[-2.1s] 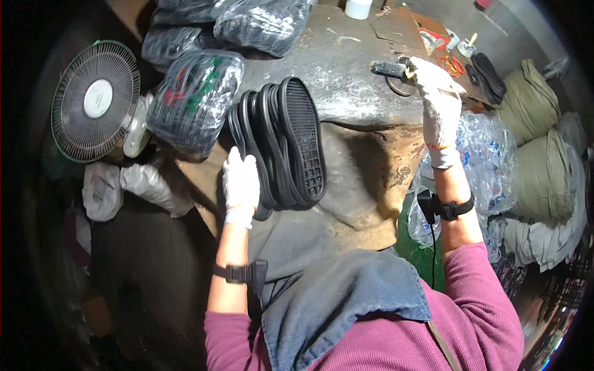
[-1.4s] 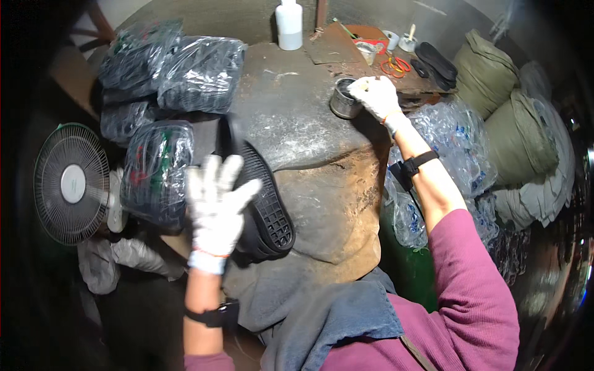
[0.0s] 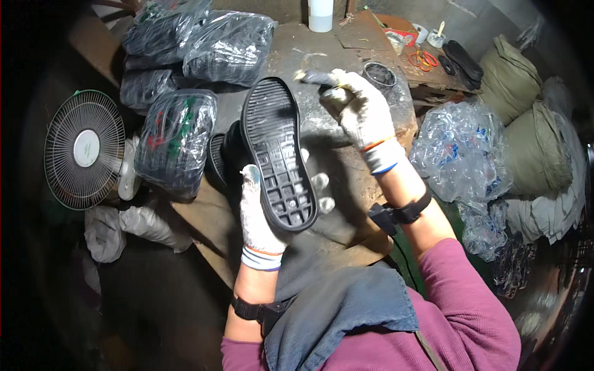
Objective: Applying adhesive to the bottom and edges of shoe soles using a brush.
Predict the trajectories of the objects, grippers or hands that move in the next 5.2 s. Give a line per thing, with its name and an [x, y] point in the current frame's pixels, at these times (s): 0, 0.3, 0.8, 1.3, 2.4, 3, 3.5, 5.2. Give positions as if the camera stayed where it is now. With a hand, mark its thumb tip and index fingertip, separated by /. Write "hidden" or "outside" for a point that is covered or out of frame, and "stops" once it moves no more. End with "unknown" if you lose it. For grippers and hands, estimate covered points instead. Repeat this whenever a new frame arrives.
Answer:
glue brush with wooden handle: [332, 81] [321, 94] [301, 211] [355, 126] [294, 142] [280, 215] [292, 200] [398, 73]
black rubber shoe sole: [278, 156] [295, 172] [274, 157] [290, 168] [276, 172] [258, 165] [264, 157] hidden
black rubber shoe sole: [265, 173] [265, 173] [265, 173] [265, 173] [265, 173] hidden hidden [277, 167]
left hand: [243, 169]/[295, 150] [254, 176]/[304, 170] [237, 165]/[276, 154] [247, 177]/[283, 174] [242, 178]/[289, 169] [229, 170]/[264, 162] [245, 172]/[249, 153] [279, 195]/[264, 187]
right hand: [349, 79]/[340, 77] [323, 94]/[315, 86] [301, 220]/[295, 206] [349, 128]/[344, 116] [291, 155]/[281, 138] [286, 227]/[268, 218] [284, 214]/[274, 201] [394, 72]/[393, 67]

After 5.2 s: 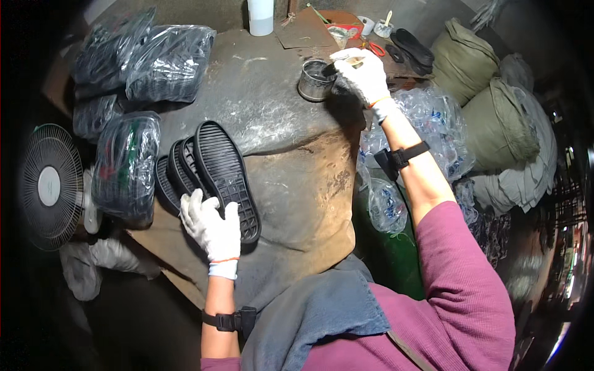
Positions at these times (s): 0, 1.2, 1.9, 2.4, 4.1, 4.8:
glue brush with wooden handle: [342, 66] [261, 69] [239, 217] [274, 130] [235, 219] [246, 159]
black rubber shoe sole: [226, 179] [225, 157] [212, 162] [231, 167] [212, 173] [214, 170]
left hand: [231, 207]/[214, 201] [191, 161]/[241, 141] [182, 173]/[213, 156] [203, 170]/[228, 162] [187, 185]/[222, 168] [203, 203]/[201, 180]
right hand: [337, 65]/[336, 60] [261, 73]/[256, 60] [240, 223]/[231, 204] [267, 135]/[260, 127] [236, 231]/[221, 226] [232, 170]/[226, 161]

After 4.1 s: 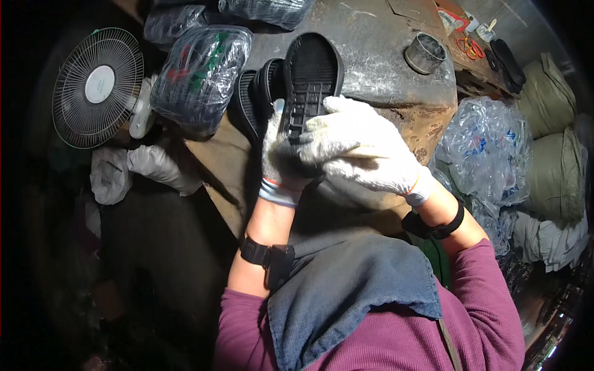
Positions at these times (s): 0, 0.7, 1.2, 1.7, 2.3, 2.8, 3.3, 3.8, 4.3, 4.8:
glue brush with wooden handle: [329, 151] [357, 97] [401, 33] [440, 51] [453, 48] [461, 54] [409, 28] [358, 112] [402, 115] [415, 73]
black rubber shoe sole: [309, 100] [309, 99] [206, 280] hidden hidden hidden hidden hidden hidden hidden
black rubber shoe sole: [276, 82] [276, 82] [276, 82] [276, 82] [295, 125] [304, 53] [357, 81] [335, 87] [351, 97] [356, 119]
left hand: [275, 105]/[323, 99] [287, 128]/[289, 106] [197, 290]/[211, 267] [218, 243]/[209, 230] [310, 106]/[309, 106] [283, 69]/[299, 53] [305, 78]/[360, 79] [300, 88]/[343, 87] [313, 90]/[333, 90] [317, 106]/[356, 122]
right hand: [325, 165]/[313, 154] [338, 103]/[334, 92] [383, 36]/[378, 25] [435, 52]/[435, 48] [462, 50]/[452, 39] [471, 58]/[469, 51] [411, 34]/[407, 20] [352, 115]/[347, 99] [393, 117]/[390, 101] [404, 73]/[404, 64]

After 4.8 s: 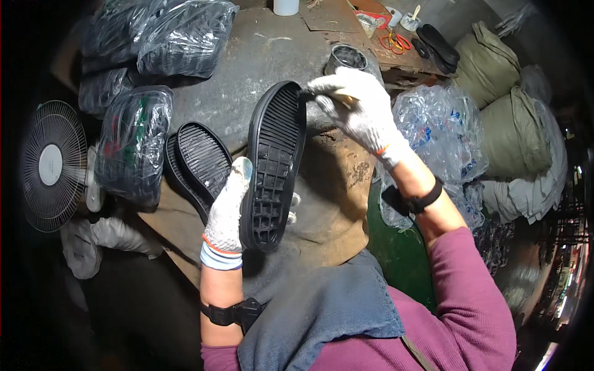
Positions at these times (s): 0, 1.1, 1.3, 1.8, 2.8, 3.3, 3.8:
glue brush with wooden handle: [329, 95] [260, 154] [262, 209] [268, 192] [348, 48] [354, 58] [376, 50]
black rubber shoe sole: [274, 167] [252, 171] [234, 155] [228, 165] hidden hidden hidden
black rubber shoe sole: [207, 167] [207, 167] [207, 167] [207, 167] [207, 167] [207, 167] [204, 194]
left hand: [236, 160]/[280, 164] [270, 176]/[271, 148] [212, 148]/[259, 133] [235, 164]/[234, 146] outside/[206, 359] [207, 236]/[190, 235] [228, 210]/[213, 206]
right hand: [318, 97]/[316, 88] [265, 163]/[254, 153] [268, 222]/[252, 215] [257, 204]/[246, 192] [349, 51]/[341, 38] [359, 57]/[356, 53] [387, 49]/[375, 42]

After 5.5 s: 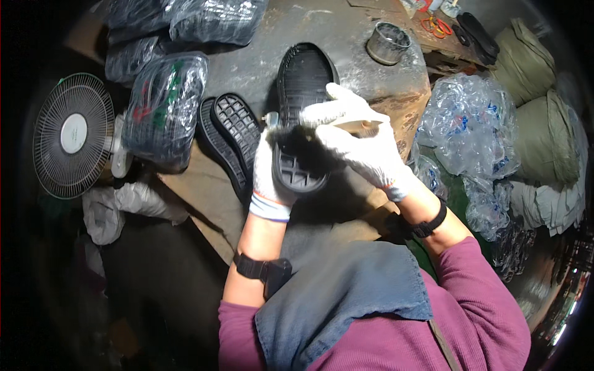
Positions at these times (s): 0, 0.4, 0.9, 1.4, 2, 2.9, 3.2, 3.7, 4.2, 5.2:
glue brush with wooden handle: [320, 130] [339, 151] [351, 89] [333, 59] [305, 89] [301, 152] [304, 84] [385, 10] [398, 36] [424, 30]
black rubber shoe sole: [303, 119] [288, 112] [304, 137] [300, 137] [290, 139] [268, 118] [262, 173] hidden hidden hidden
black rubber shoe sole: [241, 134] [241, 134] [241, 134] [241, 134] [241, 134] [241, 134] [241, 134] [241, 134] [241, 134] [249, 84]
left hand: [267, 123]/[305, 115] [253, 105]/[281, 99] [272, 132]/[304, 130] [262, 131]/[311, 125] [259, 133]/[303, 124] [254, 136]/[251, 116] [232, 189]/[247, 169] [239, 361]/[241, 346] [206, 190]/[209, 177] [235, 105]/[240, 84]
right hand: [320, 137]/[315, 120] [332, 157]/[323, 134] [338, 85]/[335, 78] [324, 63]/[319, 54] [306, 102]/[296, 90] [288, 160]/[279, 149] [292, 91]/[287, 80] [384, 11]/outside [397, 36]/[394, 31] [428, 35]/[426, 26]

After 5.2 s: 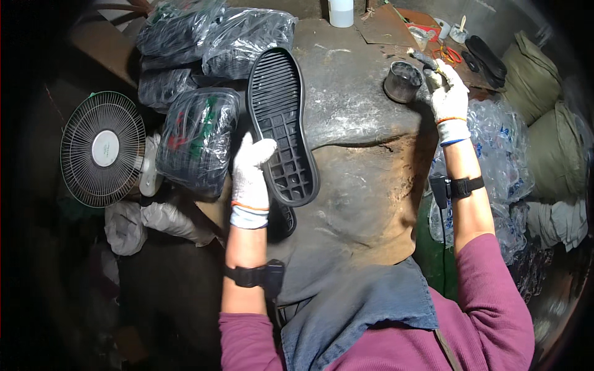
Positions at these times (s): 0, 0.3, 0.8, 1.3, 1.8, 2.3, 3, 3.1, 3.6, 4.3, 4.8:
glue brush with wooden handle: [432, 66] [379, 65] [336, 84] [325, 202] [371, 125] [360, 105] [313, 161] [327, 146] [317, 206] [331, 161] [361, 88]
black rubber shoe sole: [281, 128] [295, 126] [316, 159] [290, 145] [314, 162] [323, 178] [307, 178] [303, 178] [298, 160] [291, 183] [221, 326]
left hand: [269, 145]/[271, 125] [257, 143]/[308, 114] [276, 162]/[322, 150] [257, 152]/[297, 140] [284, 166]/[308, 158] [285, 175]/[332, 177] [276, 177]/[310, 166] [272, 178]/[311, 168] [275, 161]/[316, 149] [285, 191]/[285, 173] [217, 346]/[221, 329]
right hand: [436, 70]/[434, 62] [374, 75]/[372, 63] [336, 88]/[329, 79] [325, 206]/[318, 193] [361, 129]/[357, 119] [349, 106]/[346, 100] [315, 168]/[306, 159] [325, 155]/[315, 144] [315, 217]/[302, 211] [323, 166]/[316, 156] [360, 89]/[354, 77]

